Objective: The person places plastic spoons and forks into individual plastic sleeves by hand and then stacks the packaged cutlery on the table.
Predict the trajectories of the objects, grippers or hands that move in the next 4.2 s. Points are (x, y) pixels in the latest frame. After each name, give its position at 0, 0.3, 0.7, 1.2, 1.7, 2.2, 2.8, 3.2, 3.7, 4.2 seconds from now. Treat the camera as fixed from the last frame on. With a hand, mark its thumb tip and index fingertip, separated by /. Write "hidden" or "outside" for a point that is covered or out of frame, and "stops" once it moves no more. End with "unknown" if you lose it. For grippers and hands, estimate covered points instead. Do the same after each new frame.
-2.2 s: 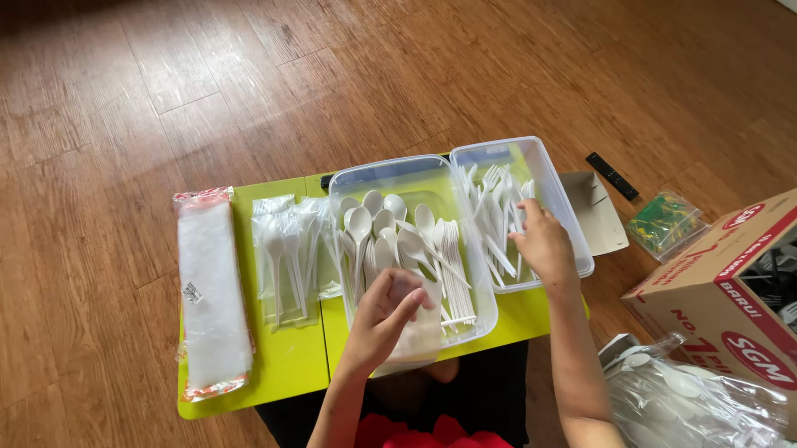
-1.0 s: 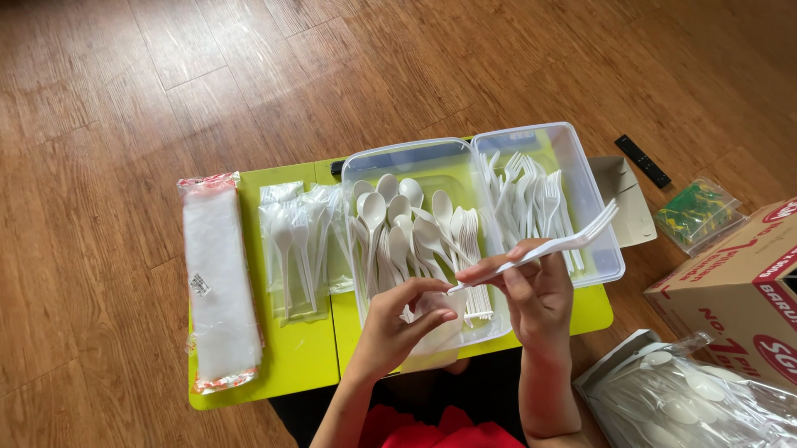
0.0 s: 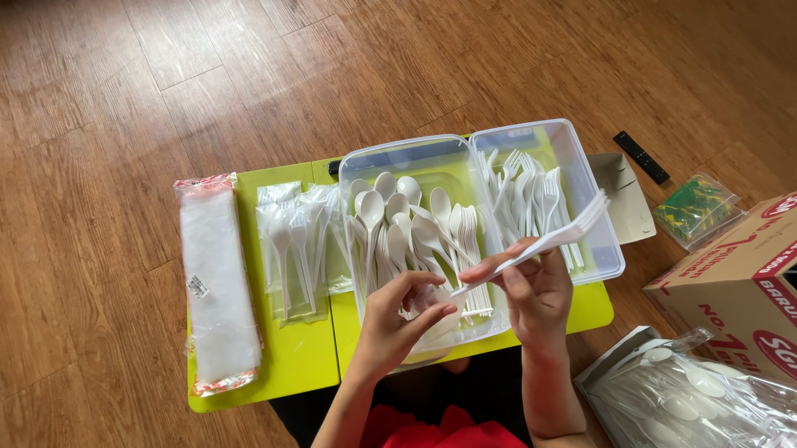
white plastic fork: (538, 246) (513, 245) (481, 248) (461, 267) (428, 266) (420, 260) (425, 273) (444, 283) (455, 291) (454, 292)
white plastic spoon: hidden hidden hidden hidden hidden hidden (483, 211) (587, 234) (507, 241) (501, 247)
left hand: (455, 309)/(442, 287) (453, 310)/(443, 289) (452, 307)/(442, 280) (450, 310)/(446, 288) (423, 292)/(422, 275) (417, 290)/(412, 264) (427, 296)/(426, 284) (440, 306)/(439, 295) (452, 310)/(450, 295) (451, 307)/(455, 292)
right hand: (507, 268)/(508, 254) (484, 273)/(484, 260) (468, 280)/(454, 271) (456, 278)/(480, 214) (458, 288)/(448, 249) (479, 278)/(455, 271) (486, 267)/(490, 216) (524, 288)/(535, 273) (455, 278)/(450, 281) (452, 286)/(450, 287)

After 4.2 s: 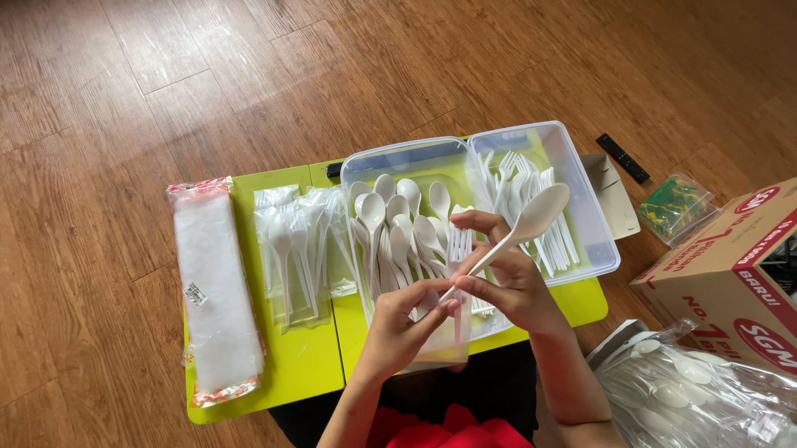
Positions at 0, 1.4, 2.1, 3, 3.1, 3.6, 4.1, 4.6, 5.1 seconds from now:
clear plastic sleeve: (443, 333) (439, 340) (427, 347) (447, 359) (449, 358) (457, 322) (448, 303) (452, 315) (473, 318)
white plastic fork: (458, 289) (462, 317) (444, 331) (459, 360) (462, 360) (462, 341) (459, 328) (467, 332) hidden
white plastic spoon: (506, 243) (456, 272) (418, 318) (442, 354) (444, 355) (448, 343) (445, 330) (444, 337) hidden
left hand: (456, 304)/(459, 289) (454, 304)/(455, 289) (434, 308)/(435, 295) (454, 330)/(455, 296) (456, 341)/(455, 295) (464, 344)/(470, 318) (463, 341)/(447, 299) (461, 349)/(452, 313) (454, 345)/(442, 324)
right hand: (459, 282)/(456, 283) (452, 270)/(465, 215) (449, 304)/(426, 265) (468, 339)/(462, 327) (483, 344)/(466, 329) (534, 338)/(561, 275) (459, 340)/(459, 313) (459, 350)/(467, 325) (464, 350)/(467, 341)

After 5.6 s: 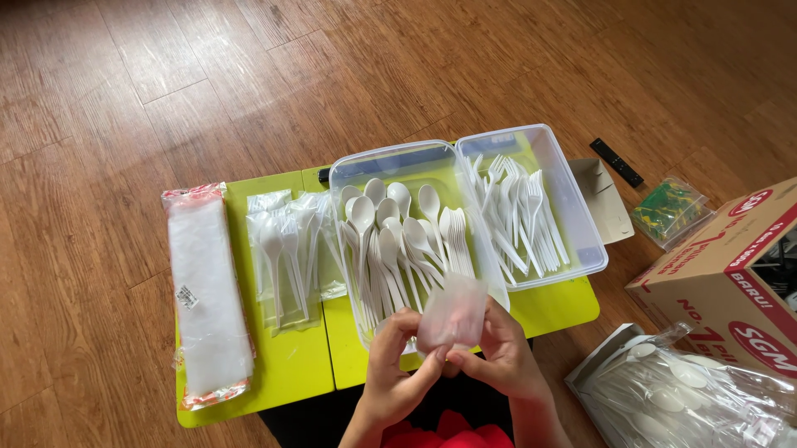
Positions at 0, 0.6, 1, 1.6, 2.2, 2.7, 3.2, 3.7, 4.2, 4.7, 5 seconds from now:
clear plastic sleeve: (452, 321) (448, 330) (449, 329) (457, 328) (457, 359) (448, 375) (428, 361) (362, 349) (301, 263) (323, 262) (326, 262)
white plastic fork: hidden hidden (468, 351) (471, 343) (477, 362) (466, 364) (447, 350) (375, 340) (309, 248) (333, 250) (334, 255)
white plastic spoon: hidden (435, 358) (441, 362) (445, 356) (444, 373) (437, 378) (419, 358) (342, 346) (289, 256) (311, 251) (312, 248)
left hand: (444, 347)/(431, 338) (423, 348)/(444, 346) (431, 338)/(415, 318) (456, 366)/(453, 329) (457, 379)/(447, 360) (453, 395)/(444, 369) (415, 363)/(405, 331) (337, 341)/(330, 314) (293, 252)/(269, 231) (314, 242)/(293, 229) (321, 239)/(295, 229)
right hand: (452, 353)/(454, 305) (474, 338)/(457, 335) (479, 336)/(491, 334) (462, 354)/(465, 310) (470, 368)/(473, 360) (464, 373)/(469, 360) (438, 353)/(449, 341) (419, 328)/(419, 307) (416, 323)/(416, 312) stops

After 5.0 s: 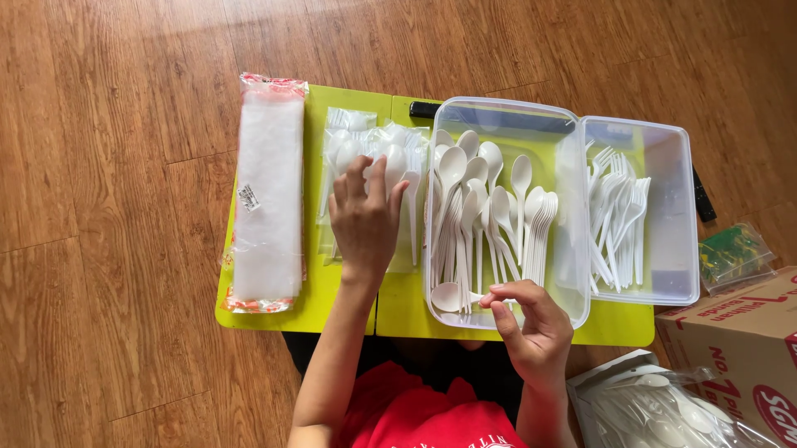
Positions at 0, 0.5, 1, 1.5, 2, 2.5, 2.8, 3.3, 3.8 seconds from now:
clear plastic sleeve: hidden hidden hidden hidden (251, 278) (268, 343) (291, 371) (482, 344) (515, 314)
left hand: (405, 180)/(382, 160) (422, 194)/(413, 153) (341, 232)/(303, 188) (261, 285)/(238, 275) (241, 300)/(233, 317) (254, 390)/(266, 378) (323, 418)/(277, 396) (484, 339)/(480, 295) (519, 275)/(512, 268)
right hand: (496, 303)/(496, 292) (490, 302)/(487, 295) (490, 302)/(488, 298) (357, 391)/(350, 381) (291, 340)/(279, 333) (320, 392)/(311, 356) (358, 390)/(349, 385) (574, 333)/(572, 322) (599, 253)/(611, 228)

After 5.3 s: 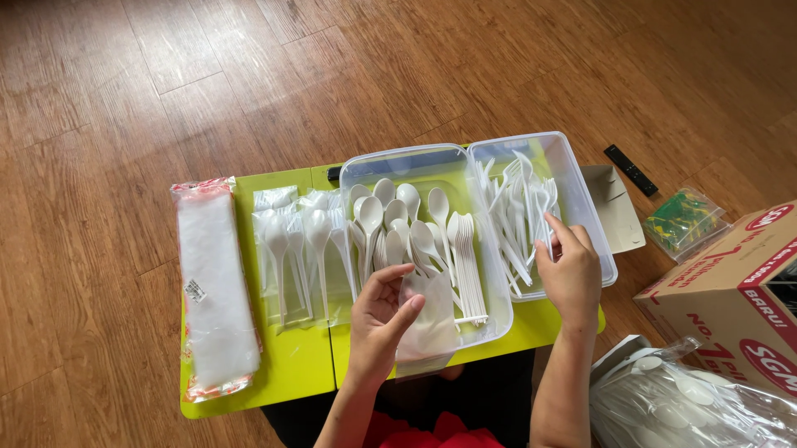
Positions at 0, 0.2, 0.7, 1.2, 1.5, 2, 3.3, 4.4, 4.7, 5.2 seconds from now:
clear plastic sleeve: (426, 319) (427, 319) (445, 330) (443, 343) (445, 342) (440, 341) (452, 340) (445, 344) (429, 344) (433, 336)
white plastic fork: (544, 221) (549, 213) (559, 250) (530, 273) (511, 261) (522, 260) (548, 248) (459, 256) (467, 241) (492, 259)
left hand: (421, 299)/(411, 269) (419, 299)/(409, 278) (425, 304)/(421, 303) (446, 327)/(437, 322) (445, 328)/(439, 319) (443, 322)/(428, 303) (447, 325)/(441, 306) (441, 319)/(431, 290) (431, 315)/(427, 289) (429, 311)/(422, 291)
right hand: (541, 244)/(546, 216) (556, 234)/(562, 205) (562, 267)/(560, 247) (488, 297)/(493, 284) (478, 293)/(481, 270) (489, 286)/(507, 255) (505, 276)/(534, 246) (444, 306)/(486, 215) (455, 310)/(502, 208) (449, 294)/(533, 199)

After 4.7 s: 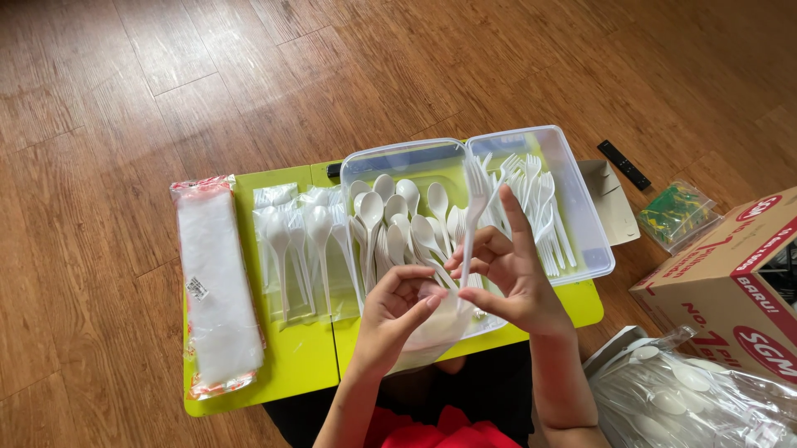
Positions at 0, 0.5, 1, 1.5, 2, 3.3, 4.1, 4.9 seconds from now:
clear plastic sleeve: (436, 327) (439, 319) (448, 316) (442, 317) (442, 323) (439, 316) (446, 324) (447, 329)
white plastic fork: (472, 224) (497, 242) (488, 237) (466, 258) (443, 292) (445, 291) (454, 307) (456, 315)
white plastic spoon: hidden hidden hidden hidden hidden (465, 239) (517, 233) (485, 235)
left hand: (437, 299)/(432, 275) (435, 294)/(427, 276) (453, 309)/(438, 264) (451, 308)/(437, 266) (445, 299)/(425, 264) (446, 299)/(436, 276) (458, 309)/(448, 284) (460, 305)/(455, 285)
right hand: (462, 292)/(506, 191) (455, 277)/(535, 182) (464, 275)/(549, 170) (468, 249)/(477, 212) (455, 266)/(453, 224) (465, 273)/(456, 260) (486, 253)/(472, 254) (463, 265)/(454, 267)

